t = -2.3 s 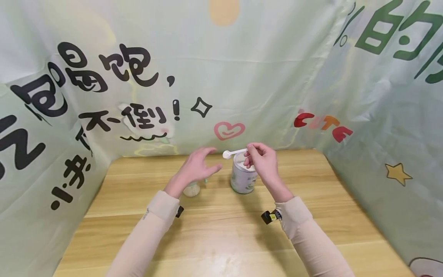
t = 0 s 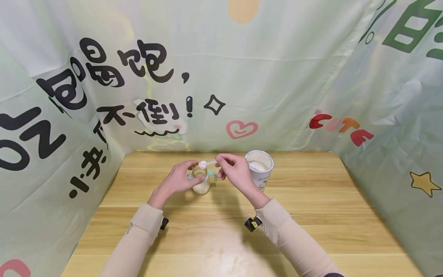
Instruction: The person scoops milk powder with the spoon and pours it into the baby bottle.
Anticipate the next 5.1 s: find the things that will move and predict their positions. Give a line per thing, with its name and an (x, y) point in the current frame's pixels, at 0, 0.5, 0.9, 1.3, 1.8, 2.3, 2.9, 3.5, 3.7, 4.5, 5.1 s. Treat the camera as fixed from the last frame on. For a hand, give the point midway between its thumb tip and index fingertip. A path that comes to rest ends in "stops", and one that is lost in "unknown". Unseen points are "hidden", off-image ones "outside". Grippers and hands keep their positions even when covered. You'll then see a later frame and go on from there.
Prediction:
small white plastic measuring spoon: (209, 163) (208, 164) (207, 165) (206, 166) (206, 166) (209, 165) (206, 167) (207, 171) (207, 171) (215, 161) (233, 154)
left hand: (205, 171) (206, 173) (205, 173) (205, 173) (205, 173) (205, 173) (205, 174) (206, 173) (206, 174) (206, 173) (220, 163)
right hand: (219, 158) (217, 160) (216, 163) (216, 165) (218, 166) (221, 162) (220, 166) (221, 170) (222, 170) (232, 157) (250, 151)

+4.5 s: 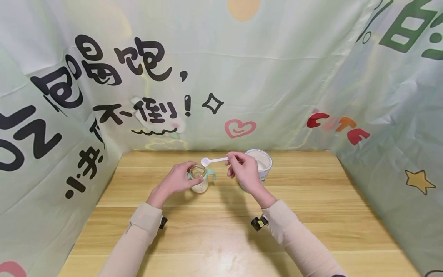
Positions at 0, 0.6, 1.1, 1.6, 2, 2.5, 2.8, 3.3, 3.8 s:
small white plastic measuring spoon: (214, 160) (231, 153) (246, 150) (256, 151) (260, 153) (264, 156) (266, 159) (265, 159) (260, 160)
left hand: (204, 172) (218, 162) (232, 159) (243, 159) (247, 159) (253, 159) (255, 159) stops
right hand: (230, 156) (249, 150) (264, 149) (274, 149) (279, 151) (282, 154) (283, 156) (280, 159) (273, 160)

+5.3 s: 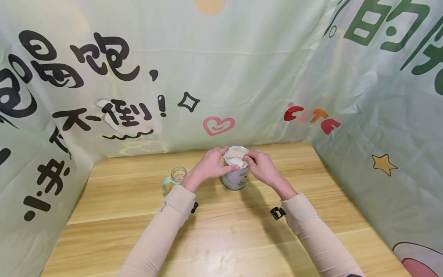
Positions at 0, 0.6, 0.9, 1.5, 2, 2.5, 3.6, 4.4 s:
small white plastic measuring spoon: (239, 159) (240, 158) (240, 158) (242, 156) (243, 155) (243, 155) (243, 147) (223, 150)
right hand: (248, 159) (250, 155) (251, 154) (252, 151) (252, 150) (254, 149) (256, 142) (238, 143)

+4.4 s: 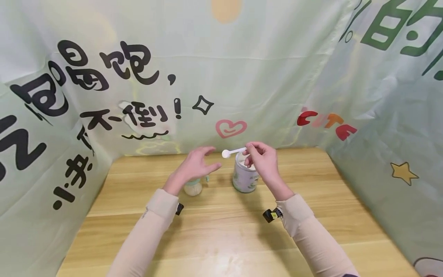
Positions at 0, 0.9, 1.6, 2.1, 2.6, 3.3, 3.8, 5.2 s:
small white plastic measuring spoon: (234, 152) (217, 158) (206, 162) (202, 163) (199, 165) stops
left hand: (221, 157) (205, 165) (197, 172) (195, 176) stops
right hand: (249, 145) (233, 151) (219, 154) (214, 157) (211, 160) (209, 163) (209, 165) (213, 167)

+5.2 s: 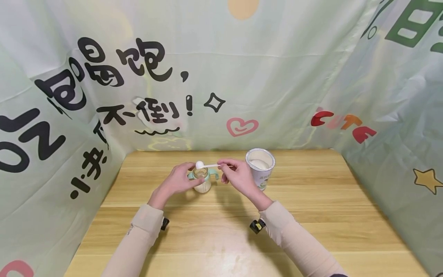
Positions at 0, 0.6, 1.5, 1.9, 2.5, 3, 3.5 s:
small white plastic measuring spoon: (207, 165) (208, 166) (232, 153) (251, 150) (266, 155) (265, 161) (266, 162)
right hand: (223, 165) (224, 161) (248, 148) (269, 144) (284, 149) (280, 155) (278, 157)

